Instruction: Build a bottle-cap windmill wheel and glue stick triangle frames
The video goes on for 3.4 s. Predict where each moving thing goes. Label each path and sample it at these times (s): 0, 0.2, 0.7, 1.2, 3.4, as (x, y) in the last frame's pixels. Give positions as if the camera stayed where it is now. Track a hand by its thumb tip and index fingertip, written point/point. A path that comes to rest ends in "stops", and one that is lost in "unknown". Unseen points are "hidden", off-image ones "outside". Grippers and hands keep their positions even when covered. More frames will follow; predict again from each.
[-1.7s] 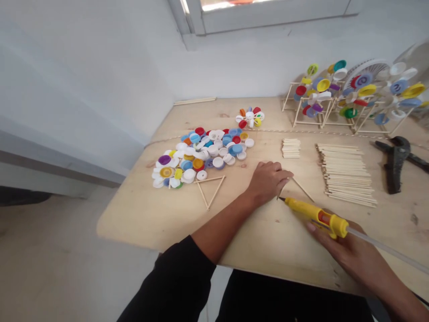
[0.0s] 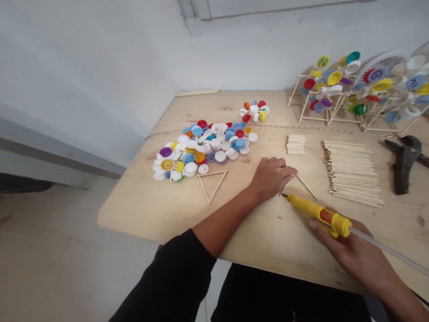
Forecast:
yellow hot glue gun: (322, 215) (323, 216) (322, 216) (324, 217) (363, 223)
right hand: (312, 221)/(315, 226) (312, 222)/(314, 226) (312, 223)/(315, 228) (312, 223)/(314, 223) (349, 231)/(350, 235)

